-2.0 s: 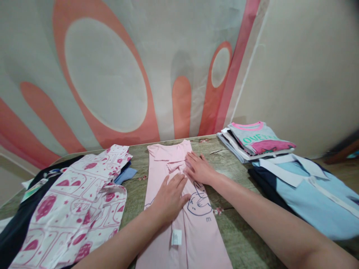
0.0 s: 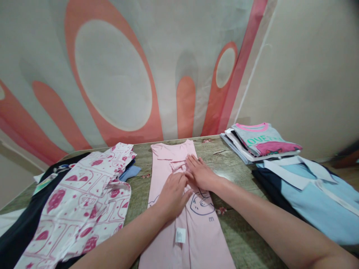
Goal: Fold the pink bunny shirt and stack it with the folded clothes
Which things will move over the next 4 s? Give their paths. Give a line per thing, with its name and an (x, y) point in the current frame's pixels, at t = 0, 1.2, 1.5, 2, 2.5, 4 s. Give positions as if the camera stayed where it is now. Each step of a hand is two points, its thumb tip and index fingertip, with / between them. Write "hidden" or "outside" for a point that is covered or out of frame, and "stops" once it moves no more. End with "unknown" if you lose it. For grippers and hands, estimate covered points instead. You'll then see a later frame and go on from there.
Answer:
left hand: (192, 191)/(190, 187) (174, 180)/(176, 168) (174, 180)/(176, 168) (175, 180)/(177, 168) (174, 180)/(182, 170) (179, 181)/(186, 175)
right hand: (186, 172)/(186, 159) (182, 183)/(182, 171) (184, 183)/(185, 172) (187, 191)/(187, 175) (183, 213)/(182, 198) (195, 166)/(187, 170)

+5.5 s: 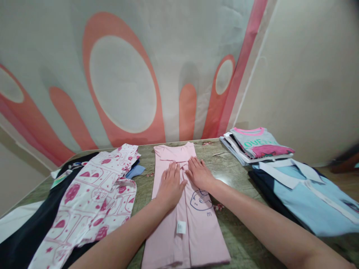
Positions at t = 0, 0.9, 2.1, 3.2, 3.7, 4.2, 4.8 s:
pink bunny shirt: (181, 188) (179, 198) (181, 204) (181, 195) stops
left hand: (184, 181)/(180, 166) outside (158, 254)/(158, 257) (155, 214)/(154, 206) (183, 262)/(183, 217) (181, 259)/(183, 217) (175, 242)/(182, 218)
right hand: (187, 171)/(188, 161) (220, 259)/(212, 261) (221, 252)/(219, 257) (211, 203)/(213, 203) (197, 262)/(187, 220) unknown

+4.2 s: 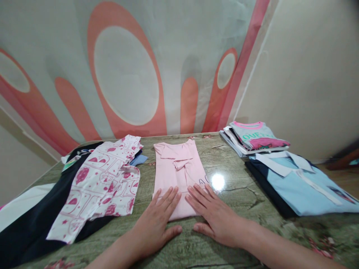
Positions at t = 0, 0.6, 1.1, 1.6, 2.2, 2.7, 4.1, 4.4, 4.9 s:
pink bunny shirt: (179, 179) (180, 177) (180, 176) (180, 175) (185, 204) (186, 209) (185, 192) (183, 189) (182, 189)
left hand: (180, 230)/(182, 197) (175, 217)/(182, 198) (177, 214)/(180, 199) (156, 213)/(176, 199) (154, 253)/(149, 260) unknown

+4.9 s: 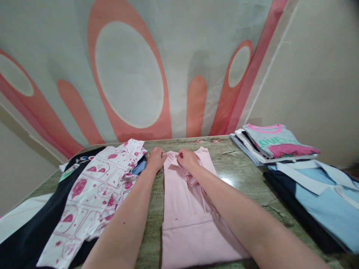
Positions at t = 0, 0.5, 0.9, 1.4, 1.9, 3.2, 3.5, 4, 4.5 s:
left hand: (165, 154)/(164, 154) (170, 157)/(173, 157) (172, 157)/(174, 155) (174, 156)/(175, 155) (173, 156)/(174, 155) (172, 155)/(172, 156) (172, 154)/(174, 152) (173, 158)/(176, 157) (174, 158)/(178, 158)
right hand: (179, 156)/(180, 156) (178, 156)/(176, 156) (178, 155)/(180, 157) (174, 165)/(175, 160) (181, 153)/(181, 156) (178, 155)/(180, 156) (181, 155)/(182, 155) (181, 161)/(180, 157) (189, 161)/(183, 159)

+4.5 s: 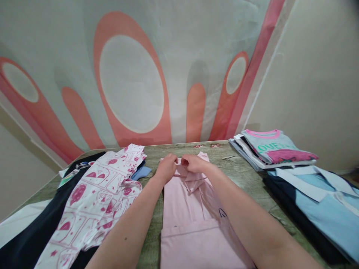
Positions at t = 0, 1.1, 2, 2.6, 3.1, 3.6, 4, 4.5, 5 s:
pink bunny shirt: (191, 208) (194, 218) (201, 242) (194, 232) (190, 208) (190, 212) (187, 209) (189, 210) (185, 196)
left hand: (174, 164)/(177, 164) outside/(182, 268) outside (152, 219)/(152, 213) (160, 188)/(156, 183) (163, 189)/(168, 182) (192, 210)/(185, 188) (187, 201)/(191, 185) (204, 197)/(209, 194)
right hand: (189, 167)/(183, 165) outside/(214, 236) outside (237, 206)/(228, 203) (211, 183)/(210, 179) (214, 184)/(207, 175) (194, 207)/(193, 186) (197, 205)/(197, 189) (205, 195)/(200, 198)

